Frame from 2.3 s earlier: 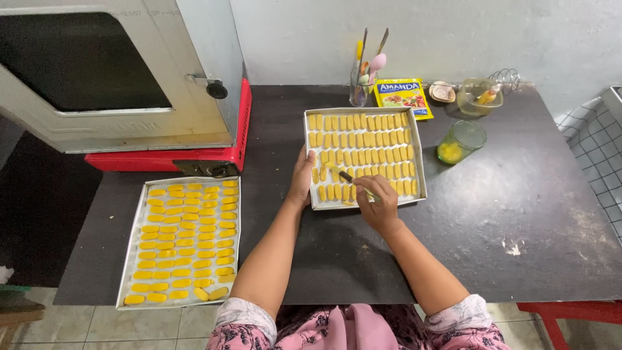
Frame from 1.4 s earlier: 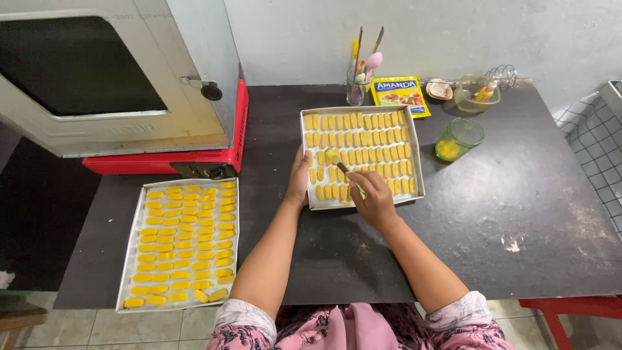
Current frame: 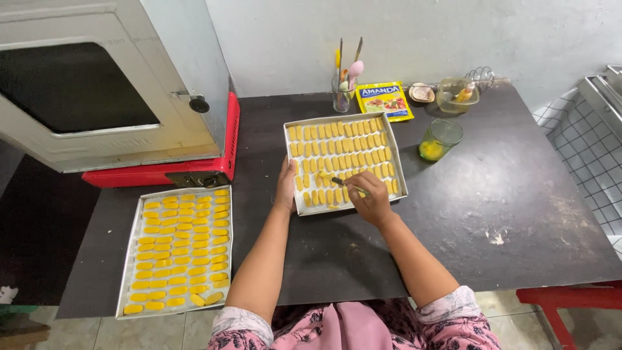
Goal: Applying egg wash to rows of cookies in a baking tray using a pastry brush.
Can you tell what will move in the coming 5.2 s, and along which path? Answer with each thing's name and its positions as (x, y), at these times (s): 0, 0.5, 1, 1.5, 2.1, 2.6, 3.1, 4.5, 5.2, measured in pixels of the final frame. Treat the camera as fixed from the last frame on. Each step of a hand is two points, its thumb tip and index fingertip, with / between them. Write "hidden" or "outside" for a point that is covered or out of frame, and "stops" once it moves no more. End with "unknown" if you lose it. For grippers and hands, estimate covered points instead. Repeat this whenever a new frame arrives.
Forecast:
pastry brush with green handle: (342, 183) (457, 126) (444, 137) (453, 140) (467, 141) (363, 147) (311, 173) (314, 178) (318, 171)
square baking tray of pale cookies: (344, 163) (343, 165) (340, 168) (339, 170) (339, 170) (337, 176) (344, 177) stops
left hand: (294, 156)/(295, 145) (293, 160)/(293, 149) (293, 162)/(293, 151) (292, 163)/(293, 154) (289, 164)/(291, 156) (286, 169)/(292, 164) (282, 171)/(293, 166) (288, 171)/(297, 165) (292, 173)/(298, 168)
right hand: (350, 182)/(344, 183) (475, 125)/(467, 130) (455, 119)/(454, 127) (473, 139)/(464, 141) (494, 151)/(485, 149) (370, 149)/(374, 145) (314, 176)/(311, 172) (319, 183)/(314, 180) (323, 176)/(318, 172)

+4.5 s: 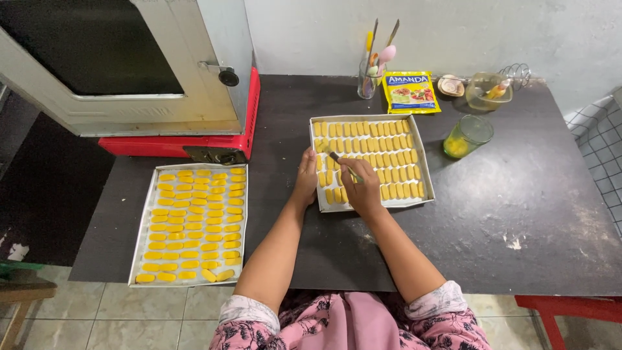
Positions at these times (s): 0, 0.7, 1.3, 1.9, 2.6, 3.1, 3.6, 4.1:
pastry brush with green handle: (338, 160) (343, 153) (345, 157) (350, 159) (357, 157) (360, 158) (351, 167) (435, 131)
right hand: (343, 166)/(338, 162) (348, 159)/(343, 154) (348, 165)/(343, 159) (353, 164)/(348, 158) (364, 158)/(359, 154) (369, 157)/(362, 159) (357, 164)/(351, 165) (448, 134)/(448, 133)

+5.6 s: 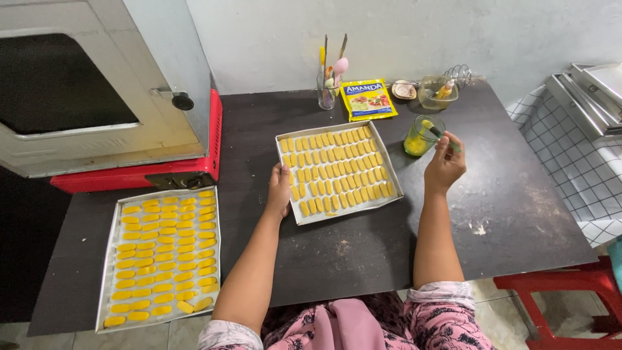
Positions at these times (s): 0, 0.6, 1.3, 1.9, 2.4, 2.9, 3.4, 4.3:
pastry brush with green handle: (439, 135) (423, 134) (327, 166) (330, 176) (327, 174) (341, 162) (336, 169) (341, 174)
right hand: (448, 137)/(445, 135) (437, 144)/(432, 138) (330, 173)/(329, 166) (334, 179)/(328, 178) (332, 179)/(326, 174) (345, 168)/(340, 164) (338, 172)/(335, 167) (344, 175)/(339, 173)

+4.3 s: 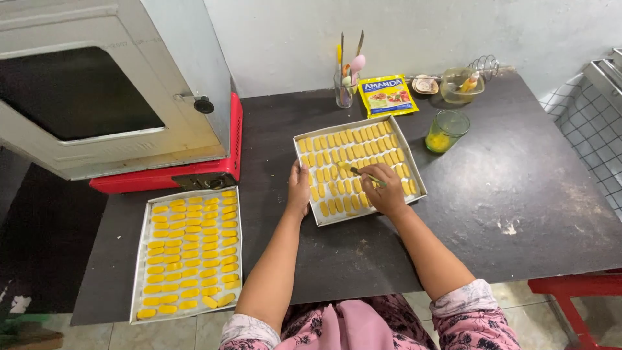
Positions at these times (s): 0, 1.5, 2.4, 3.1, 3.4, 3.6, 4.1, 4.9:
pastry brush with green handle: (360, 173) (354, 170) (362, 161) (366, 159) (360, 161) (361, 166) (441, 120) (461, 126)
right hand: (362, 173)/(357, 172) (357, 174)/(351, 171) (366, 165)/(361, 162) (371, 161)/(365, 156) (364, 163)/(360, 159) (366, 163)/(362, 166) (450, 123)/(450, 124) (475, 119)/(470, 124)

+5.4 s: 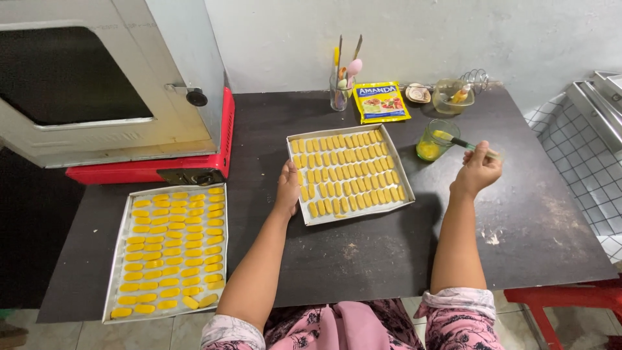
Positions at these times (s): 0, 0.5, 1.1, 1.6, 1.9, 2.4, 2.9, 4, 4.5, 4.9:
pastry brush with green handle: (466, 145) (461, 139) (326, 182) (325, 194) (329, 184) (332, 191) (332, 188) (339, 188) stops
right hand: (486, 140)/(478, 150) (487, 144)/(477, 146) (330, 184)/(327, 180) (329, 192)/(325, 193) (334, 187)/(330, 184) (337, 187)/(332, 191) (336, 189)/(331, 189) (345, 187)/(339, 190) stops

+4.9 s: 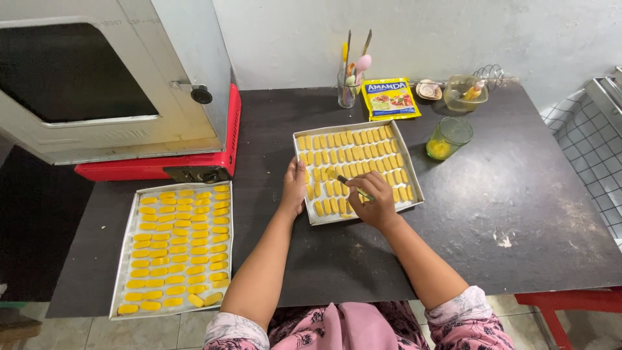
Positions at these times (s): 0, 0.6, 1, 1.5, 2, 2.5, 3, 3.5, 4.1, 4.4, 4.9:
pastry brush with green handle: (348, 183) (354, 179) (354, 180) (353, 178) (356, 181) (380, 153) (473, 128) (468, 131) (480, 140) (488, 138) (384, 158)
square baking tray of pale cookies: (358, 171) (357, 172) (358, 171) (358, 172) (357, 171) (355, 171) (357, 171) (358, 170) (357, 171) (355, 169) (345, 165)
right hand: (353, 186)/(346, 186) (362, 180)/(354, 182) (360, 181)/(353, 183) (359, 180)/(352, 182) (363, 180)/(357, 183) (392, 155)/(391, 151) (494, 116)/(489, 120) (485, 126)/(479, 127) (508, 136)/(502, 144) (519, 151)/(506, 147) (392, 155)/(391, 153)

